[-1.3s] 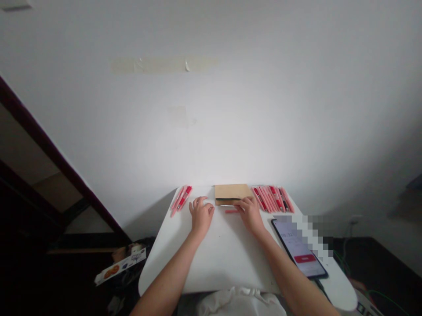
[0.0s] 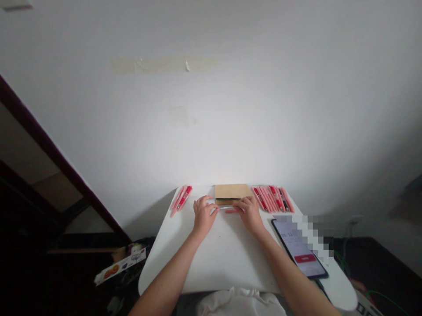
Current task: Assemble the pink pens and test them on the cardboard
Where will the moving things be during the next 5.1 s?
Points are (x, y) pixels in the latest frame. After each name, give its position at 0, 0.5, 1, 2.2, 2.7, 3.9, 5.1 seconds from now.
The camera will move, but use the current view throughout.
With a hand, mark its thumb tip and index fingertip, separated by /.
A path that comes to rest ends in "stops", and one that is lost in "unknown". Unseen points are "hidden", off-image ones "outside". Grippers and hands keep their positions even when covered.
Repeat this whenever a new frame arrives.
pink pen tip section: hidden hidden hidden (208, 205) (208, 206) (215, 205) (218, 208)
left hand: (216, 209)/(218, 210) (218, 210)/(220, 211) (218, 210)/(220, 210) (208, 206)/(206, 208) (208, 206)/(207, 208) (215, 206)/(215, 204) (219, 208)/(220, 207)

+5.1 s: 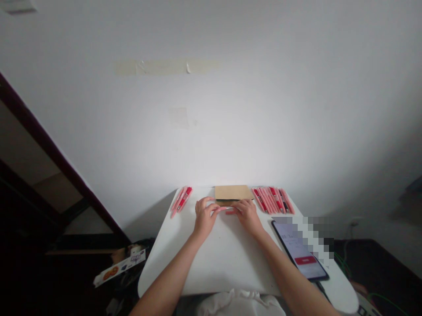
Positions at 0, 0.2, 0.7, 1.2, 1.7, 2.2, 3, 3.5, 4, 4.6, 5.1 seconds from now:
pink pen barrel: (231, 213) (231, 213) (231, 213) (231, 213) (231, 213) (233, 212) (241, 203) (235, 205) (232, 207) stops
right hand: (234, 208)/(230, 207) (233, 209)/(230, 210) (233, 208)/(229, 210) (233, 208)/(229, 209) (238, 209)/(234, 200) (232, 212)/(232, 211) (241, 203)/(240, 204) (238, 205)/(234, 205) (234, 208)/(231, 207) stops

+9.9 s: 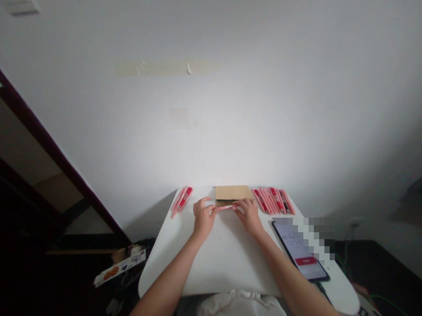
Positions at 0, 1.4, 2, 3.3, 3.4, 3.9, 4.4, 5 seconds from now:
pink pen barrel: (230, 206) (230, 206) (232, 206) (249, 206) stops
pink pen tip section: (218, 209) (218, 208) (217, 206) (238, 216) stops
left hand: (217, 208)/(218, 209) (216, 208)/(216, 207) (215, 207)/(215, 206) (222, 215)/(222, 211) (222, 217)/(224, 212) (222, 220)/(224, 214) (221, 218)/(222, 211) (225, 216)/(224, 203)
right hand: (233, 207)/(233, 206) (236, 205)/(235, 206) (234, 207)/(234, 207) (257, 194)/(252, 201) stops

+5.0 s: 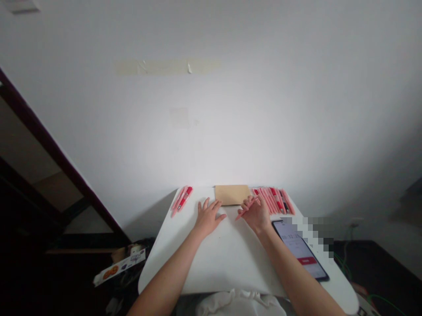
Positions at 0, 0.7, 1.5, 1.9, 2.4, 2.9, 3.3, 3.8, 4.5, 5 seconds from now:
brown cardboard piece: (233, 195) (232, 199) (235, 209) stops
pink pen barrel: (249, 205) (249, 202) (246, 202) (244, 199) (244, 201) (243, 200) (245, 201) (246, 201) (255, 197) (258, 202)
pink pen tip section: (239, 217) (238, 209) (235, 199) (235, 203) (235, 204) (235, 206) (238, 205) (239, 205) (246, 201) (248, 208)
left hand: (225, 216)/(224, 202) (225, 221)/(225, 212) (222, 219)/(224, 216) (226, 222)/(228, 218) stops
right hand: (256, 195)/(253, 201) (254, 194)/(247, 196) (236, 201)/(234, 200) (236, 201)/(233, 204) (235, 202)/(233, 205) (236, 202)/(234, 206) (237, 202)/(235, 205) (238, 201)/(237, 205) (249, 197)/(246, 198) (270, 193)/(258, 202)

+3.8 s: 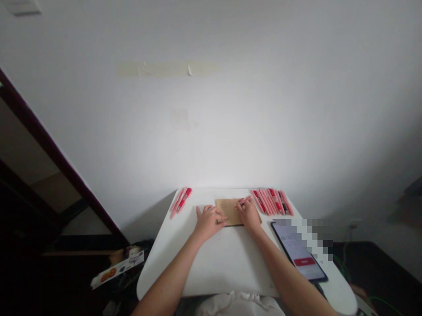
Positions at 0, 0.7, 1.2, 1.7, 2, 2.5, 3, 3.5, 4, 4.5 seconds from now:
brown cardboard piece: (237, 212) (237, 212) (237, 212) (237, 212) (237, 212) (237, 212) (237, 212) (237, 212) (237, 212) (233, 205)
pink pen barrel: (246, 202) (254, 198) (258, 203) (258, 203) (255, 202) (252, 195) (266, 192) hidden hidden hidden
pink pen tip section: (239, 206) (246, 203) (248, 209) (247, 211) (246, 210) (250, 208) hidden hidden hidden hidden
right hand: (238, 202)/(237, 206) (248, 199)/(245, 199) (269, 194)/(258, 204) (269, 194)/(258, 204) (264, 194)/(255, 199) (251, 193)/(249, 188) (271, 195)/(268, 192) (274, 197)/(270, 195) (273, 195)/(271, 196) (245, 209)/(243, 208)

